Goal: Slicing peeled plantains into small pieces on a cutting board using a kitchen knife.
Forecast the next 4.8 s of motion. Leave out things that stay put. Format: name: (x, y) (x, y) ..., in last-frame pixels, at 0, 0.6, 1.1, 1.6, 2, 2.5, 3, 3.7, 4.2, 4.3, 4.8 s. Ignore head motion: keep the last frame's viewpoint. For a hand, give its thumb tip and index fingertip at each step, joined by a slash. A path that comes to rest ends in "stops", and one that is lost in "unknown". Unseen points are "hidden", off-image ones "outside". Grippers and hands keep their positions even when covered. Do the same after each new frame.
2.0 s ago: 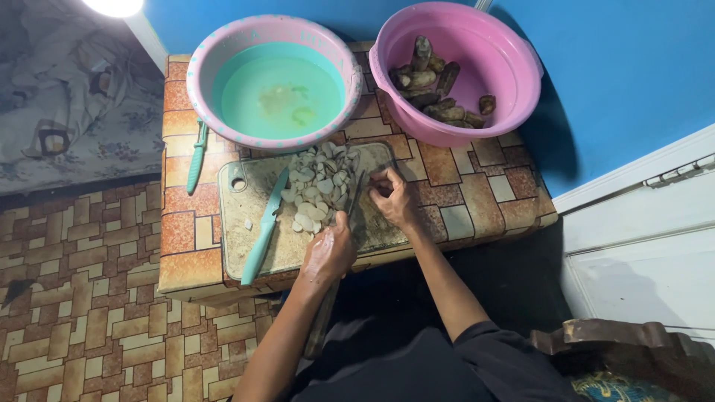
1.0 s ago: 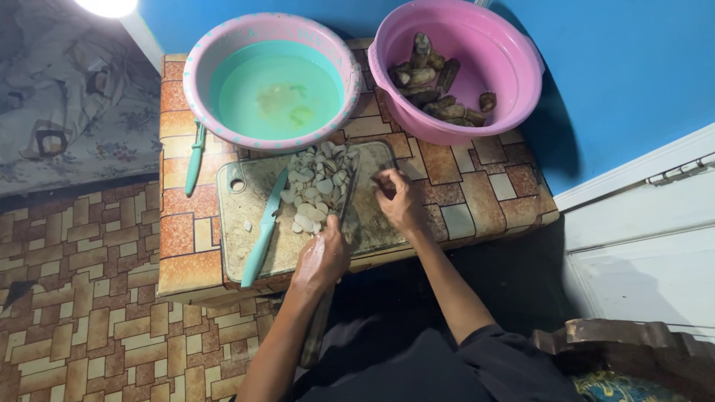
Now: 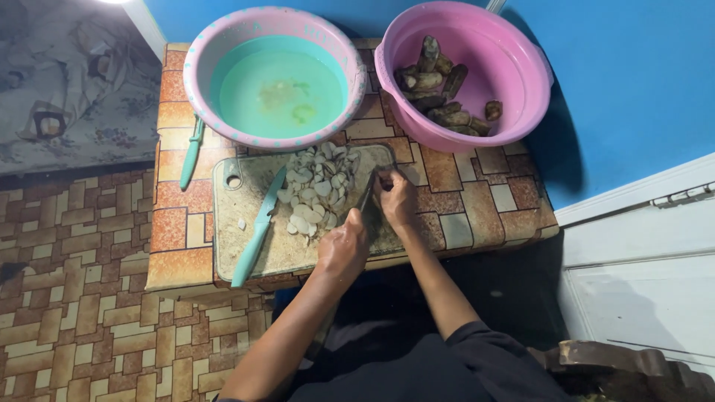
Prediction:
left hand: (362, 239)/(358, 216) (348, 232)/(344, 214) (362, 232)/(357, 217) (352, 236)/(344, 211) (355, 240)/(350, 233) (354, 225)/(354, 213) (360, 239)/(355, 234) (351, 233)/(347, 218) (361, 239)/(357, 235) (363, 237)/(360, 227) (347, 236)/(346, 220)

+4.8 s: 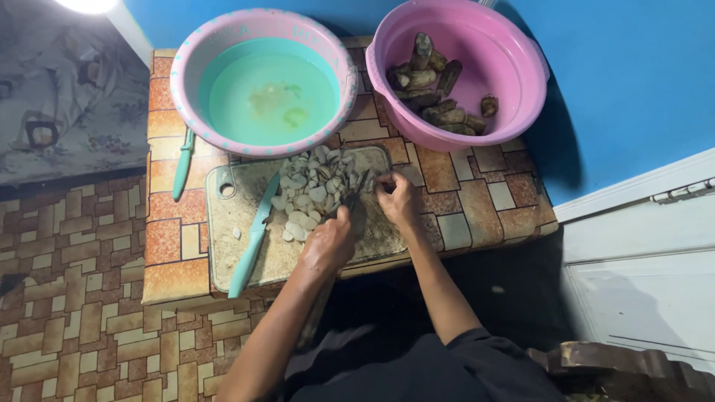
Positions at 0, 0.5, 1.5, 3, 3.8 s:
large dark-bladed kitchen knife: (353, 198) (367, 204) (358, 202) (359, 208) (340, 203)
left hand: (345, 240)/(343, 223) (359, 245)/(353, 225) (348, 243)/(344, 215) (355, 256)/(349, 232) (341, 250)/(330, 234)

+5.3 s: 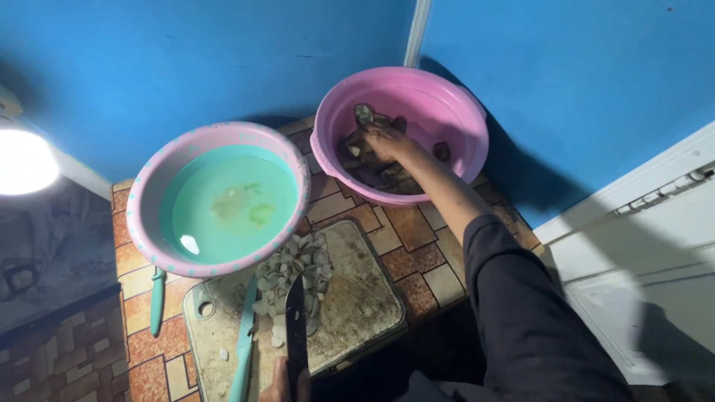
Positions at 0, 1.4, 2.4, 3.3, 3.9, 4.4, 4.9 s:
large dark-bladed kitchen knife: (296, 335) (317, 314) (337, 284) (335, 283) (336, 305) (332, 293) (337, 292)
thick yellowish-brown peeled plantain: (366, 142) (349, 273) (357, 263) stops
left hand: (305, 370)/(299, 372) (319, 366)/(317, 353) (344, 329)/(329, 302) (336, 326)/(325, 301) (342, 354)/(332, 331) (335, 344)/(325, 319) (342, 349)/(332, 325)
right hand: (379, 146)/(369, 143) (339, 281)/(351, 263) (338, 273)/(362, 263) (336, 279)/(356, 263) (342, 273)/(362, 266) stops

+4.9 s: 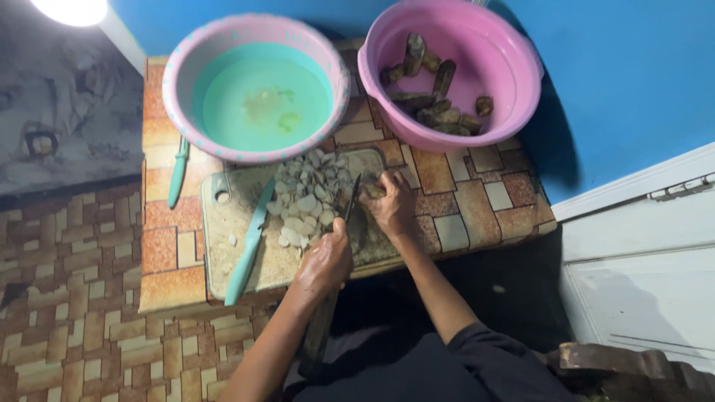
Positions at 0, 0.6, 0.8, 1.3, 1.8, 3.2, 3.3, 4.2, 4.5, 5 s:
large dark-bladed kitchen knife: (351, 205) (345, 213) (346, 220) (348, 199) (345, 214) (351, 203) (348, 204) (349, 198) (351, 217) (356, 198)
left hand: (344, 256)/(338, 234) (339, 257)/(332, 228) (334, 262)/(332, 236) (334, 245)/(332, 216) (331, 254)/(330, 235) (343, 241)/(338, 220) (342, 251)/(336, 225) (341, 244)/(337, 222) (337, 263)/(338, 231) (348, 238)/(344, 225)

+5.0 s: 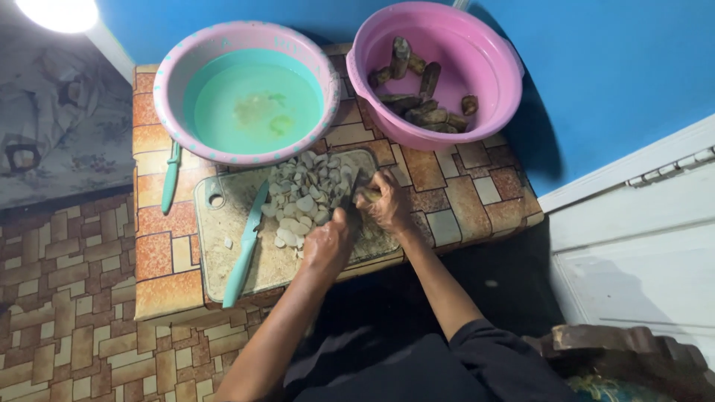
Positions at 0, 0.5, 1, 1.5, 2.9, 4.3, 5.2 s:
large dark-bladed kitchen knife: (349, 198) (346, 219) (353, 199) (345, 205) (355, 198) (339, 207) (351, 196)
left hand: (342, 237)/(339, 224) (330, 261)/(332, 230) (347, 233)/(343, 221) (338, 248)/(332, 226) (346, 236)/(342, 219) (331, 247)/(327, 226) (342, 235)/(342, 221)

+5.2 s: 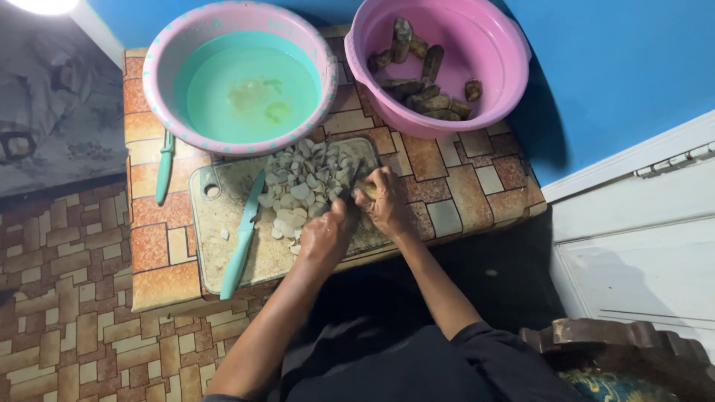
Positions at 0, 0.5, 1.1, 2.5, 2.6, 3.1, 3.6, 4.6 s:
large dark-bladed kitchen knife: (349, 189) (347, 218) (346, 195) (342, 204) (347, 215) (349, 198) (335, 201) (296, 237)
left hand: (340, 229)/(340, 214) (337, 260)/(333, 239) (335, 231)/(332, 217) (335, 250)/(331, 227) (338, 256)/(335, 229) (343, 236)/(341, 228) (321, 259)/(323, 219) (292, 273)/(294, 265)
right hand: (356, 193)/(369, 187) (358, 192)/(372, 189) (363, 189)/(374, 185) (363, 188)/(370, 183) (362, 188)/(371, 182) (362, 188)/(371, 182) (363, 190)/(371, 181) (367, 196)/(372, 171)

